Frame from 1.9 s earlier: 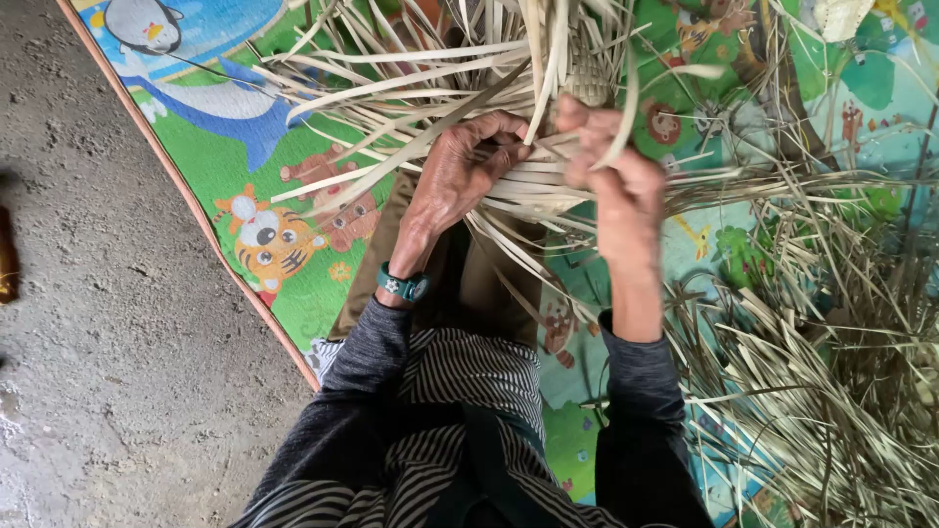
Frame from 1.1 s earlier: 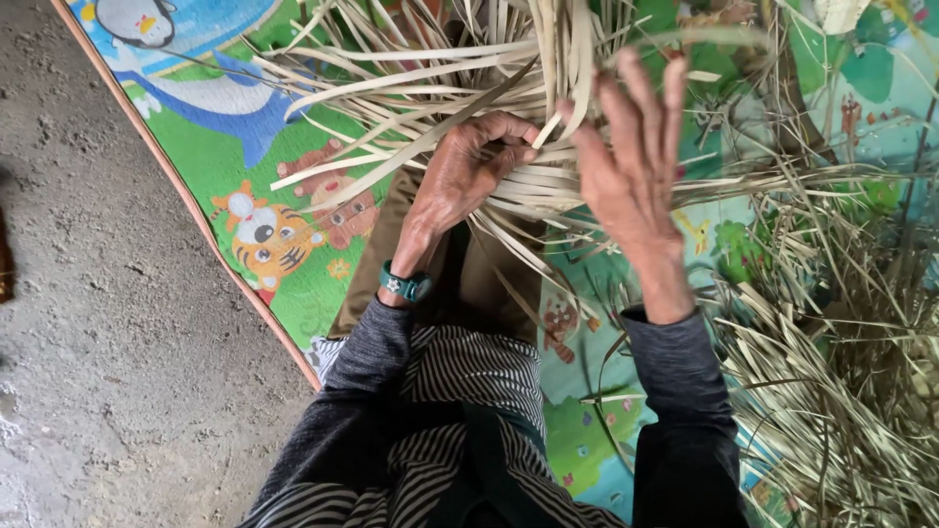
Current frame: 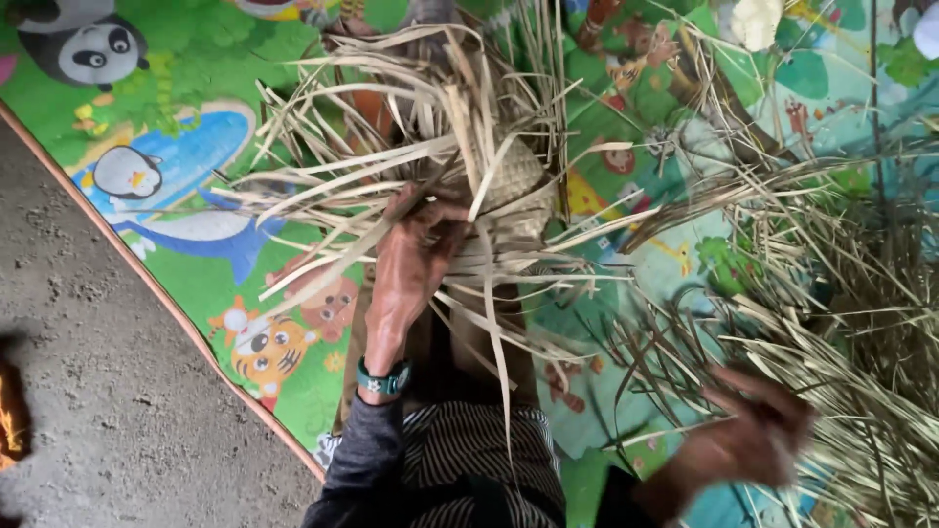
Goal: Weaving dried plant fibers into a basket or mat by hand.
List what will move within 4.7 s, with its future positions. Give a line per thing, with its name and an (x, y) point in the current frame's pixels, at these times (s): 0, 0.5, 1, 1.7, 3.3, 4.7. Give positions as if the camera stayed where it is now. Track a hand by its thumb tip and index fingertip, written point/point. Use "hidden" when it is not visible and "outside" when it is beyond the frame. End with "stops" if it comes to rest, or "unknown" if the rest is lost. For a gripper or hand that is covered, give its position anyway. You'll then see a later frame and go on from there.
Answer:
left hand: (470, 225)/(473, 211) (458, 239)/(465, 233) (467, 242)/(474, 235) (490, 252)/(484, 229) (471, 220)/(475, 225) (470, 235)/(475, 231)
right hand: (678, 430)/(637, 376) (723, 351)/(730, 323) (511, 201)/(485, 190) (498, 217)/(496, 216) (509, 219)/(493, 194) (492, 176)/(501, 172)

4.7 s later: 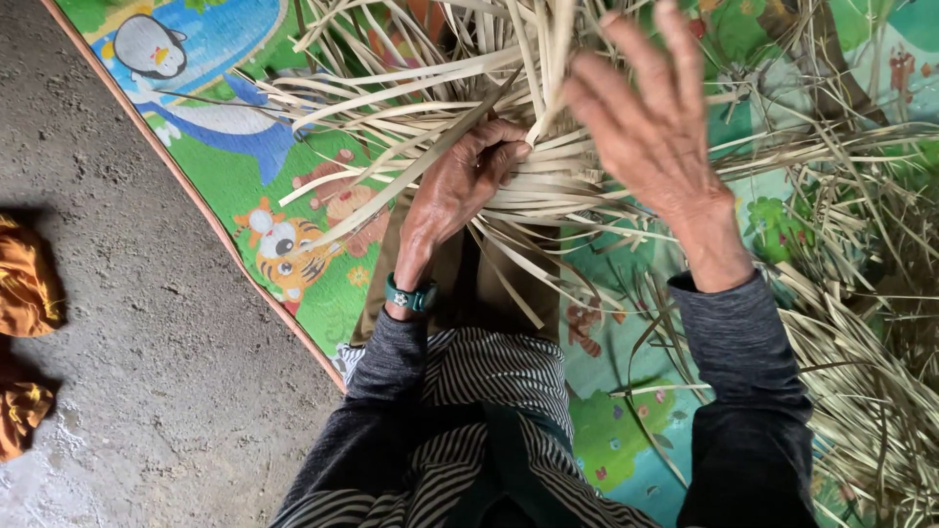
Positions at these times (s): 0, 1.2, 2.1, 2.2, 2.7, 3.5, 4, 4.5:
left hand: (523, 151)/(528, 147) (536, 149)/(530, 137) (519, 142)/(521, 139) (520, 142)/(520, 139) (521, 146)/(520, 139) (541, 164)/(536, 164) stops
right hand: (560, 82)/(572, 77) (564, 124)/(560, 130) (627, 105)/(624, 84) (575, 126)/(565, 106) (527, 140)/(530, 121) (554, 131)/(551, 121) (585, 102)/(531, 75) unknown

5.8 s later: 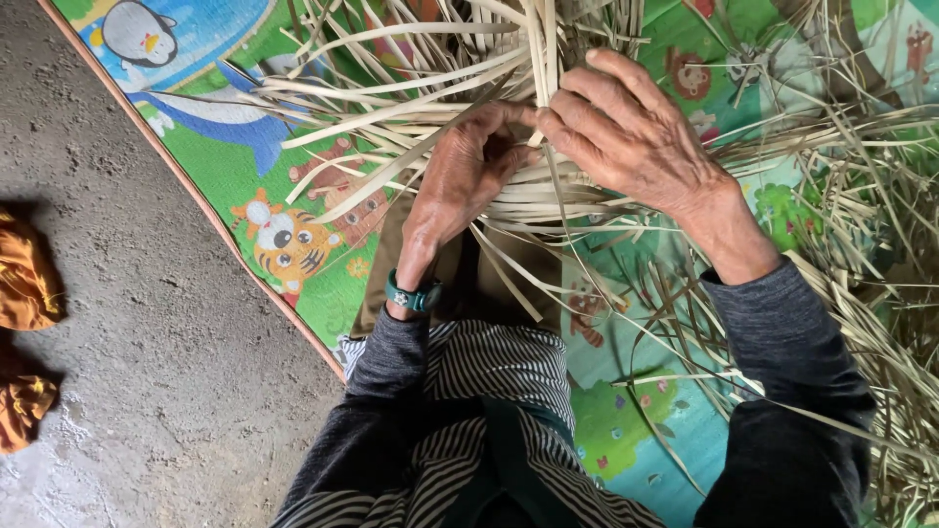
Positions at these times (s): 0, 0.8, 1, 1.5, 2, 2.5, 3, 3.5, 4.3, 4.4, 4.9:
partly woven straw basket with loose strips: (563, 100) (569, 97) (569, 95) (569, 90) (572, 94) (562, 104) (559, 112) (587, 123) (548, 136) (560, 140) (557, 135)
left hand: (540, 154)/(537, 119) (545, 161)/(542, 134) (545, 150)/(546, 136) (540, 126)/(518, 159) (555, 139)/(542, 162) (544, 132)/(516, 162) (530, 163)/(515, 179) (561, 185)/(576, 186) (491, 208)/(480, 208) (498, 208)/(485, 210) (512, 204)/(515, 200)
right hand: (555, 115)/(540, 103) (571, 119)/(569, 121) (573, 120)/(574, 126) (573, 119)/(575, 125) (599, 142)/(594, 133) (696, 120)/(695, 94) (777, 144)/(780, 129) (565, 242)/(596, 219) (577, 276)/(573, 254) (550, 245)/(545, 217) (523, 209)/(505, 213)

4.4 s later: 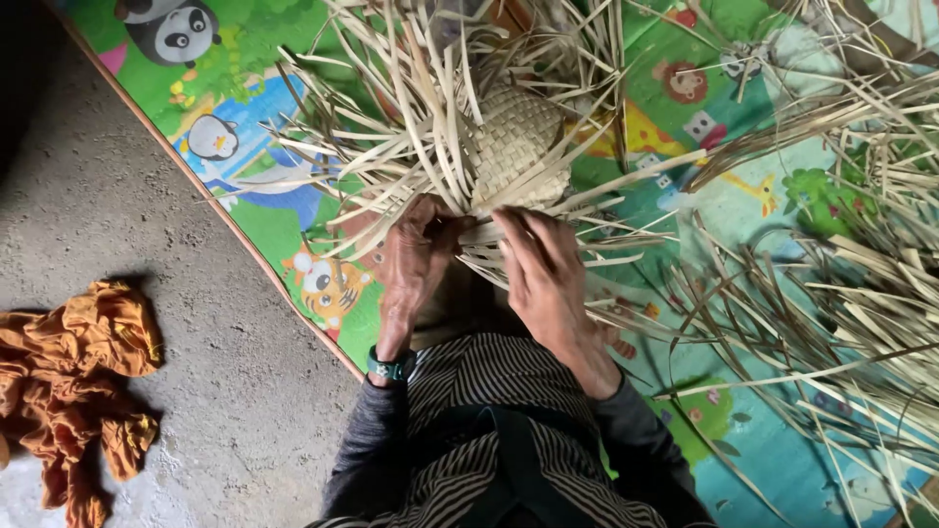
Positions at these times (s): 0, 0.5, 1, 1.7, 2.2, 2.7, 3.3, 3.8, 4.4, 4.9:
partly woven straw basket with loose strips: (505, 150) (497, 145) (494, 153) (500, 141) (499, 137) (502, 138) (498, 156) (498, 152) (487, 199) (484, 213)
left hand: (469, 218)/(459, 221) (466, 208)/(465, 204) (451, 211)/(454, 206) (463, 204)/(459, 198) (462, 213)/(452, 189) (467, 207)/(464, 199) (452, 197)/(440, 226) (459, 203)/(445, 206) (447, 270)/(438, 266) (436, 290)/(431, 281)
right hand: (507, 239)/(495, 215) (487, 214)/(469, 219) (421, 442)/(405, 437) (479, 203)/(453, 202) (471, 179)/(462, 165) (486, 187)/(497, 183) (663, 105)/(675, 102) (496, 202)/(492, 175) (463, 282)/(451, 271) (524, 262)/(521, 247)

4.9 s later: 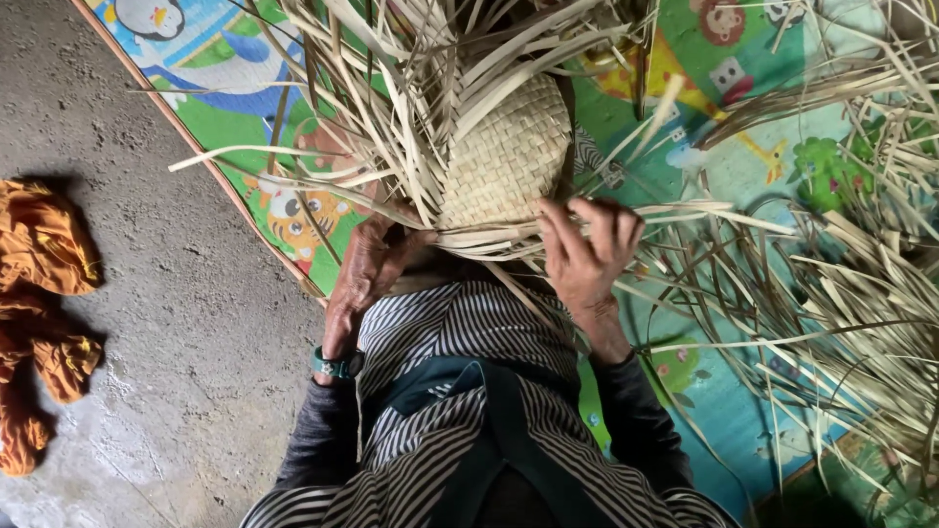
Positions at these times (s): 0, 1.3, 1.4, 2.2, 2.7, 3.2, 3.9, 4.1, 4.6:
partly woven straw basket with loose strips: (499, 154) (501, 149) (503, 148) (513, 132) (519, 110) (512, 100) stops
left hand: (434, 237)/(429, 227) (419, 237)/(425, 226) (412, 231)/(426, 222) (447, 222)/(450, 194) (341, 194)/(346, 187) (430, 228)/(415, 187) (455, 176)/(449, 178) (441, 174)/(447, 173) (444, 179)/(444, 188)
right hand: (539, 218)/(538, 200) (496, 215)/(504, 178) (501, 214)/(511, 178) (472, 213)/(465, 199) (486, 159)/(486, 152) (487, 145)/(486, 135) (465, 173)/(456, 160) (454, 178)/(439, 172) (459, 170)/(449, 156)

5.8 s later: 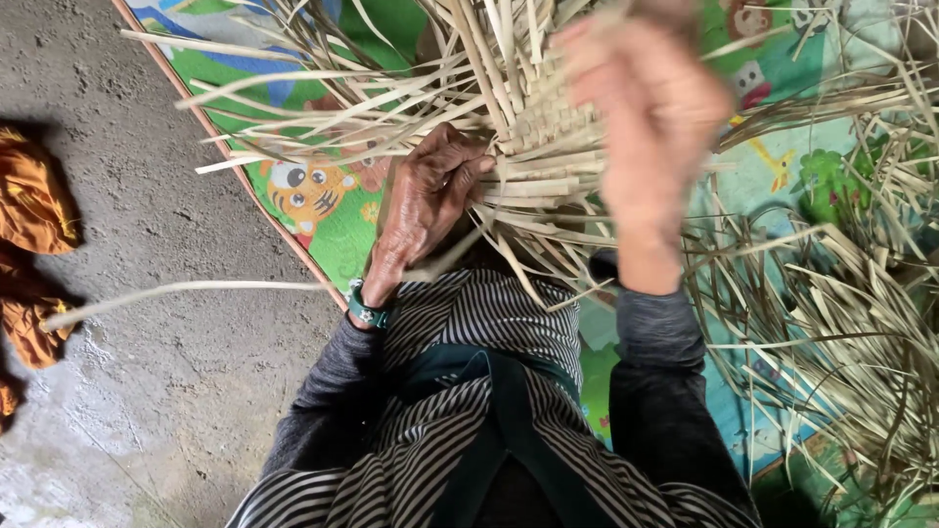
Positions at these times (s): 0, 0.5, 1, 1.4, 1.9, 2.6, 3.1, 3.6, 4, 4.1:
partly woven straw basket with loose strips: (560, 88) (571, 84) (563, 86) (567, 86) (566, 88) (565, 91) (558, 89) (559, 95) (603, 71) (622, 64)
left hand: (487, 162)/(491, 155) (492, 159)/(502, 163) (504, 175)/(498, 156) (504, 163)/(498, 156) (494, 146)/(485, 164) (498, 148)/(491, 151) (492, 142)/(488, 152) (488, 147)/(480, 162) (563, 125)/(568, 113) (580, 129)/(590, 116)
right hand: (588, 50)/(573, 65) (505, 101)/(469, 98) (551, 138)/(517, 111) (545, 135)/(554, 142) (543, 133)/(554, 145) (535, 134)/(559, 144) (644, 85)/(642, 78) (732, 86)/(733, 75) (537, 197)/(534, 169) (547, 183)/(548, 157)

